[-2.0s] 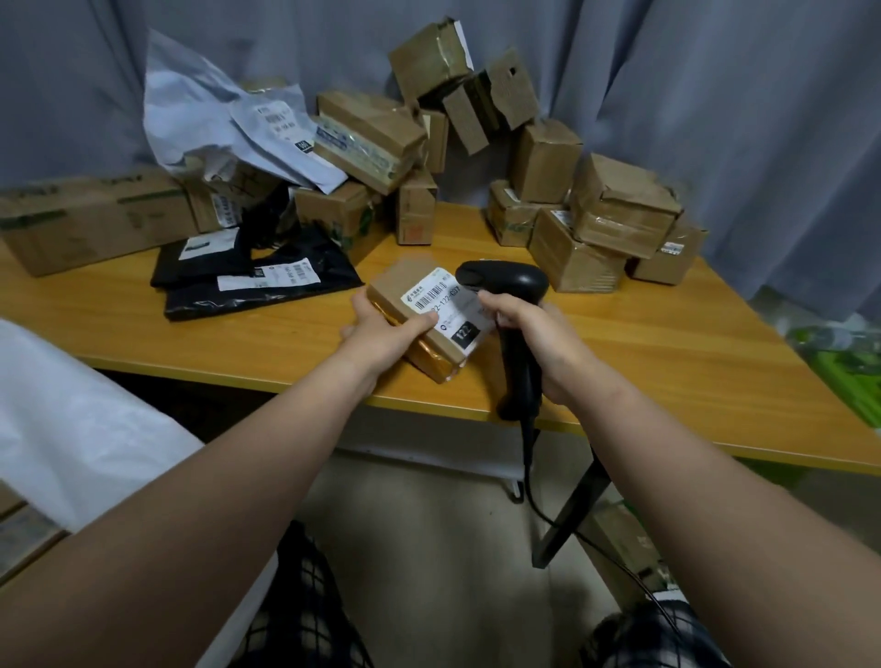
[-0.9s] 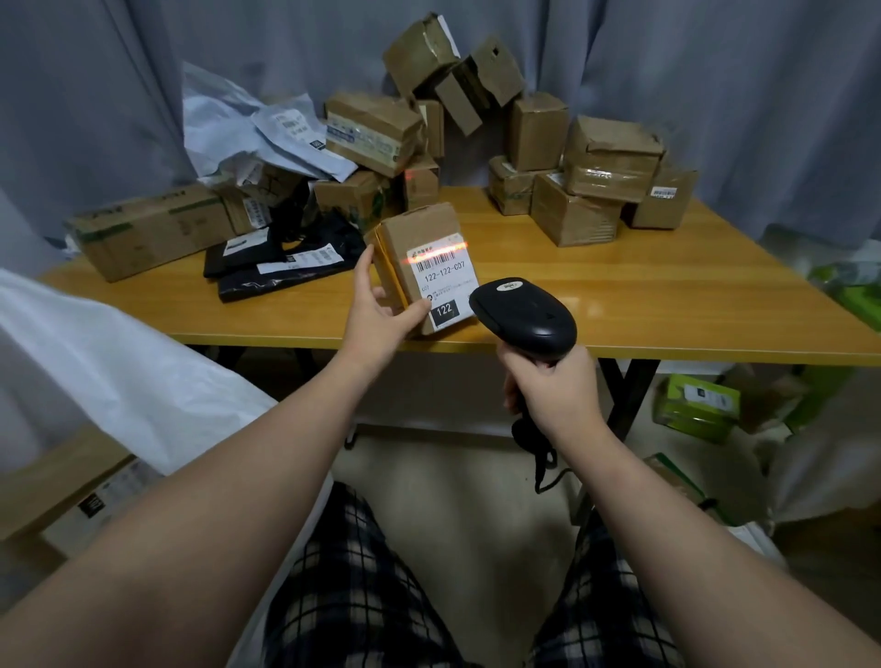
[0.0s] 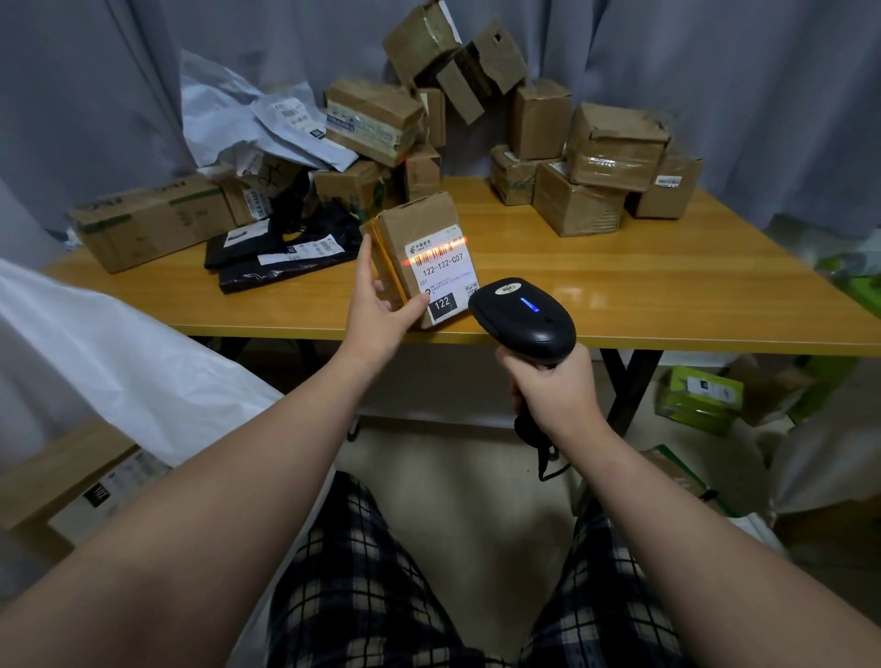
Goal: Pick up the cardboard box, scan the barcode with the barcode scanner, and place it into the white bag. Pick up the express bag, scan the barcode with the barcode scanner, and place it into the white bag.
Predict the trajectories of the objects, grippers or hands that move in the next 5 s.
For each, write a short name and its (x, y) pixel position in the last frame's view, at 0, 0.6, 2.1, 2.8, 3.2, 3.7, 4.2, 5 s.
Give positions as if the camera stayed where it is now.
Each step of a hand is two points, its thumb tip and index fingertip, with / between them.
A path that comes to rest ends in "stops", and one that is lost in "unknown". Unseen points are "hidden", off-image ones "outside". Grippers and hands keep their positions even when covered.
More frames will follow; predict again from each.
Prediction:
black barcode scanner: (527, 337) (305, 373) (274, 312) (352, 245) (406, 261) (484, 274) (508, 268) (508, 269)
small cardboard box labeled 122: (424, 262) (154, 394) hidden hidden hidden hidden hidden hidden
black express bag: (245, 242) (245, 242) (245, 242) (242, 234) (268, 254) (410, 267) (410, 275) (418, 248)
glossy black express bag: (293, 256) (293, 256) (293, 256) (292, 238) (323, 241) (511, 250) (456, 203) (456, 203)
left hand: (426, 299)/(368, 235) (182, 445)/(63, 404) (163, 350)/(132, 310) (293, 272)/(274, 244) (331, 275)/(317, 266) (445, 303)/(450, 284) (399, 285)/(391, 298) (392, 260)/(376, 256)
right hand: (499, 349)/(508, 362) (277, 413)/(285, 383) (234, 334)/(247, 329) (317, 246)/(325, 256) (370, 259)/(373, 270) (454, 288)/(466, 273) (502, 292)/(507, 286) (476, 272)/(483, 259)

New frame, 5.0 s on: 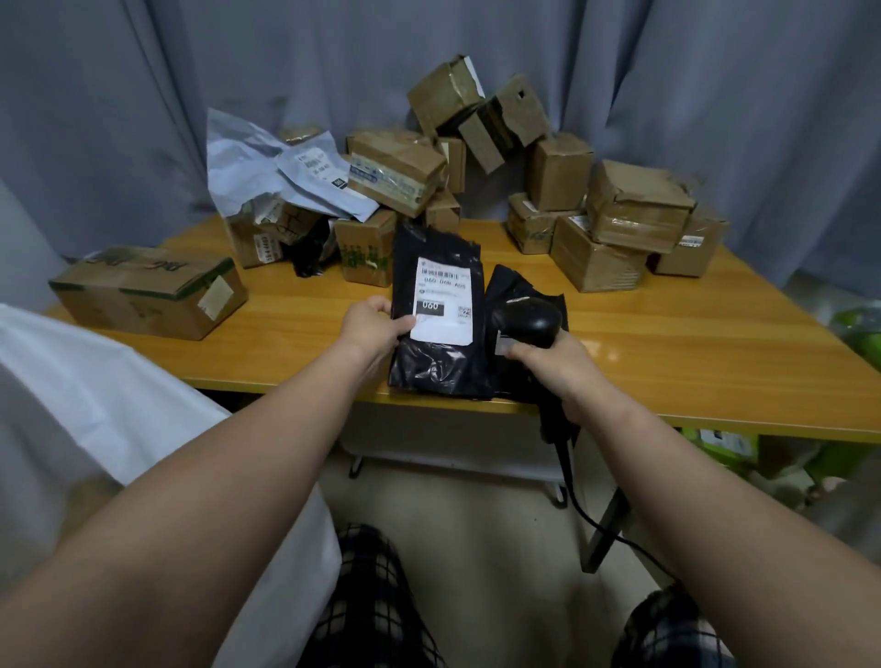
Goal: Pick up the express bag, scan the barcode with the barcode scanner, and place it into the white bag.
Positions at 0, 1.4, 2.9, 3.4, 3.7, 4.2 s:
black barcode scanner: (534, 342) (512, 345) (61, 558) (135, 449) (211, 307) (304, 282)
black express bag: (439, 309) (438, 277) outside outside hidden hidden
long cardboard box with green tape: (149, 291) (149, 291) (149, 291) (149, 291) (149, 291) (194, 285)
left hand: (412, 321)/(397, 319) (417, 306)/(422, 305) outside (34, 498)/(26, 494) (155, 321)/(135, 306) (270, 313)/(240, 266)
right hand: (501, 343)/(508, 329) (480, 355)/(486, 361) (18, 601)/(56, 584) (98, 477)/(129, 473) (181, 319)/(201, 328) (271, 281)/(277, 280)

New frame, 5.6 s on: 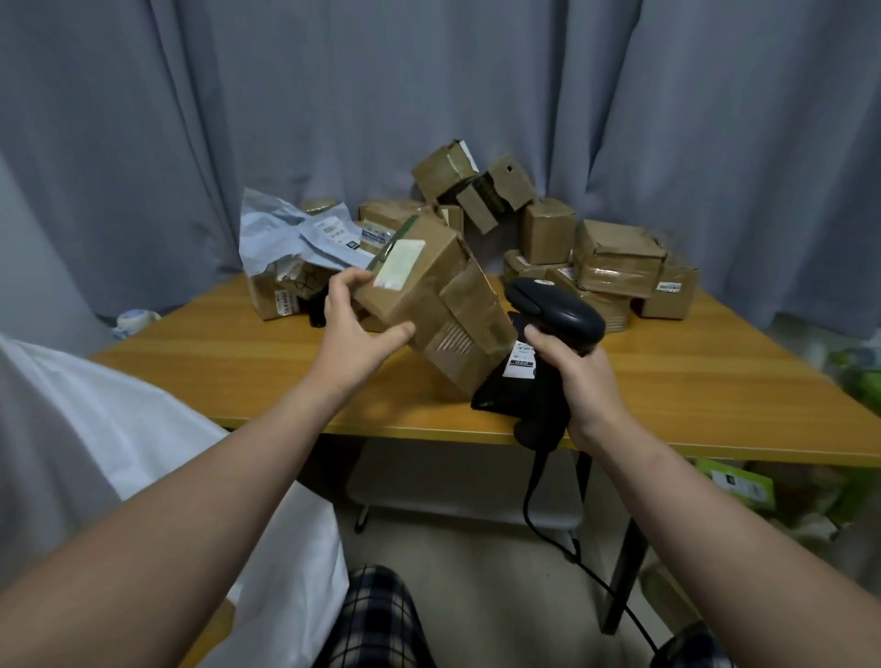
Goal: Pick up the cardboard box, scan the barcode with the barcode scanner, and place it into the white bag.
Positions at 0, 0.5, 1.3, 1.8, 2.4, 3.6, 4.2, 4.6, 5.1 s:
black barcode scanner: (553, 337) (517, 373) (501, 333) (531, 351) (524, 345) (519, 371) (522, 380) (510, 365) (307, 409)
long cardboard box with green tape: (438, 303) (415, 368) (437, 313) (453, 343) (465, 326) (463, 318) (466, 324) (413, 342) (143, 436)
left hand: (416, 326)/(375, 274) (398, 364)/(338, 301) (421, 355)/(407, 322) (452, 323)/(414, 291) (450, 240)/(446, 236) (447, 233)/(446, 231) (448, 239)/(446, 237) (337, 299)/(349, 300) (10, 500)/outside
right hand: (517, 330)/(524, 315) (485, 363)/(498, 343) (471, 329)/(471, 312) (490, 359)/(502, 336) (494, 353)/(502, 349) (490, 385)/(502, 374) (489, 394)/(504, 374) (475, 372)/(486, 351) (272, 443)/(272, 401)

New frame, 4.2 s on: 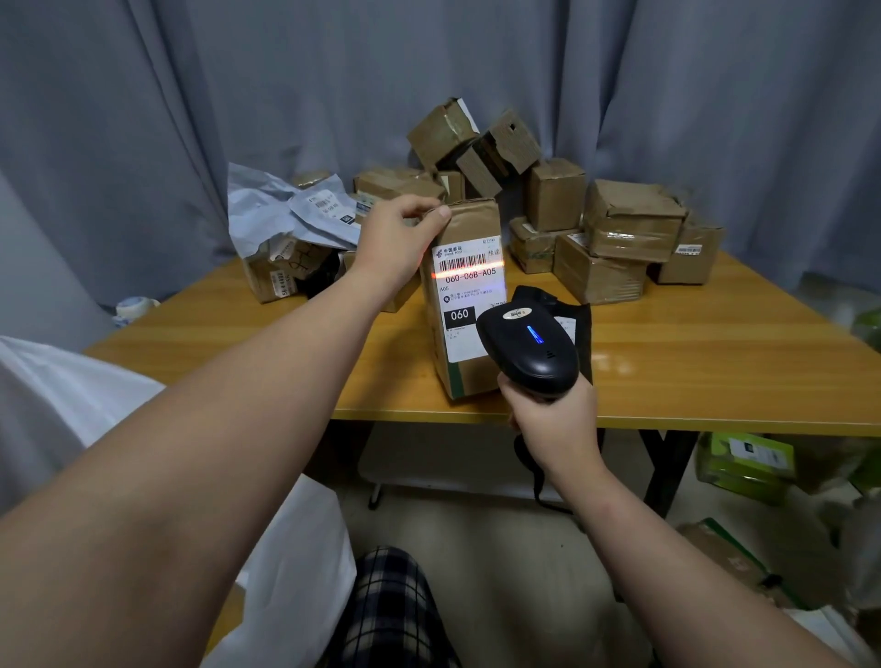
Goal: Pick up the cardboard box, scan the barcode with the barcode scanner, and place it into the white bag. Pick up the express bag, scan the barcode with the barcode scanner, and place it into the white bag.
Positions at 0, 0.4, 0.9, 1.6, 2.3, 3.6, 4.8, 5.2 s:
black barcode scanner: (530, 358) (517, 342) (295, 399) (231, 461) (404, 391) (616, 342) (548, 354) (251, 417)
glossy black express bag: (573, 331) (573, 331) (573, 331) (573, 331) (573, 331) (516, 292) (481, 294) (185, 397)
long cardboard box with green tape: (468, 299) (409, 320) (100, 445) (127, 532) (74, 634) stops
left hand: (445, 205)/(443, 204) (324, 278)/(338, 278) outside (90, 648)/(85, 566) (315, 419)/(306, 386) (501, 320)/(494, 309) (446, 331)/(451, 322) (154, 460)/(165, 447)
right hand: (495, 374)/(511, 352) (479, 351)/(490, 328) (259, 437)/(256, 393) (219, 502)/(195, 487) (376, 408)/(385, 404) (580, 349)/(590, 347) (514, 356)/(530, 398) (211, 447)/(251, 472)

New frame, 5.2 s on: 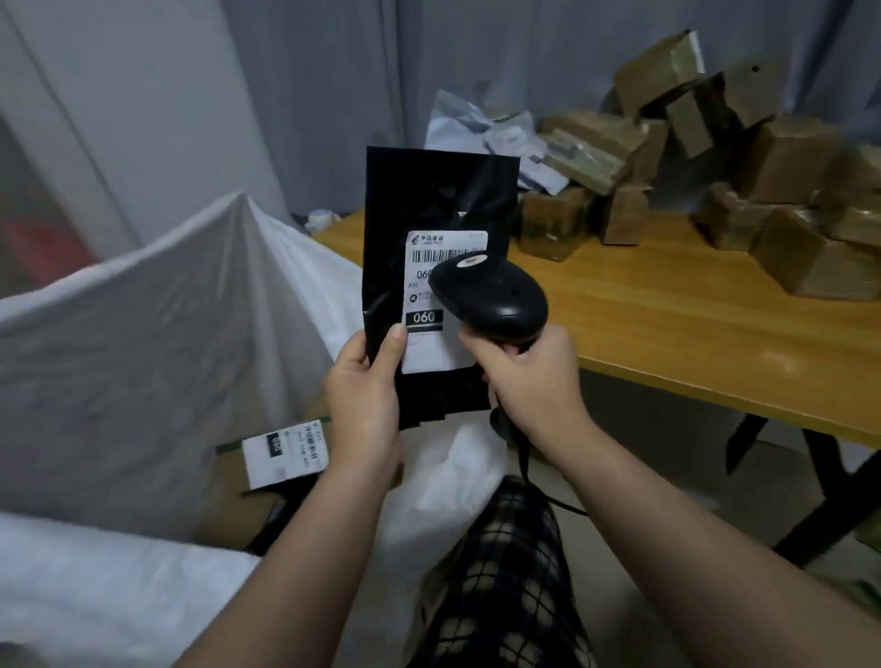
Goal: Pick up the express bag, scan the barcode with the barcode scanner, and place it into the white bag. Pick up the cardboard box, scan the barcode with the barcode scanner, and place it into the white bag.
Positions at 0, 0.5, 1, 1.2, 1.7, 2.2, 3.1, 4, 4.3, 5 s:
black barcode scanner: (493, 310) (366, 350) (390, 346) (431, 326) (658, 245) (689, 127) (739, 174) outside outside outside
glossy black express bag: (434, 282) (260, 369) (295, 358) (286, 382) (256, 460) stops
taped cardboard box labeled 070: (592, 149) (592, 149) (592, 149) (592, 149) (592, 149) (592, 149) (668, 161) (758, 184) (771, 203) (874, 233)
small pale gray express bag: (523, 149) (523, 149) (523, 149) (523, 149) (523, 149) (536, 136) (609, 205) stops
left hand: (402, 328)/(410, 320) (236, 362)/(237, 367) (298, 360)/(290, 335) (359, 324)/(349, 296) (577, 243)/(569, 207) (590, 124)/(557, 115) (652, 128)/(613, 172) (694, 189)/(691, 173) (748, 134)/(700, 189) (836, 229)/(763, 231)
right hand: (455, 326)/(484, 356) (347, 366)/(368, 376) (370, 355)/(384, 367) (409, 336)/(422, 348) (619, 249)/(634, 271) (670, 107)/(658, 124) (723, 143)/(703, 171) (844, 187)/(837, 189) (820, 227)/(831, 222) outside

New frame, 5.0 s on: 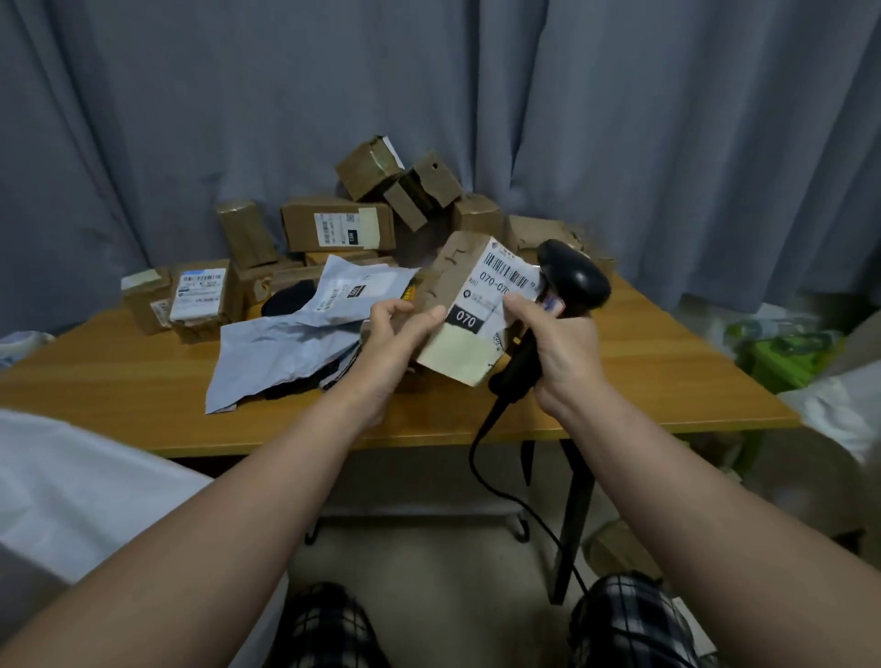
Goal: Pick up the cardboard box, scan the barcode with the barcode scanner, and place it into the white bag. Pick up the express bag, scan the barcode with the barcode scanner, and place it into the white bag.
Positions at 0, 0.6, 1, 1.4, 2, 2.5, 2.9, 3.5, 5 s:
black barcode scanner: (562, 300) (499, 342) (505, 357) (508, 366) (387, 389) (41, 539) (74, 523) (100, 533) (402, 333)
taped cardboard box labeled 070: (475, 306) (417, 326) (414, 329) (417, 334) (319, 376) outside outside outside hidden
left hand: (450, 310)/(423, 310) (417, 335)/(363, 276) (416, 333)/(359, 279) (423, 338)/(367, 282) (336, 393)/(255, 347) outside outside (23, 605)/outside (336, 301)/(338, 302)
right hand: (503, 301)/(508, 291) (468, 357)/(485, 381) (480, 381)/(494, 410) (484, 389)/(495, 424) (366, 419)/(371, 434) (27, 588)/(27, 548) (62, 560)/(69, 523) (89, 562)/(95, 528) (380, 344)/(397, 349)

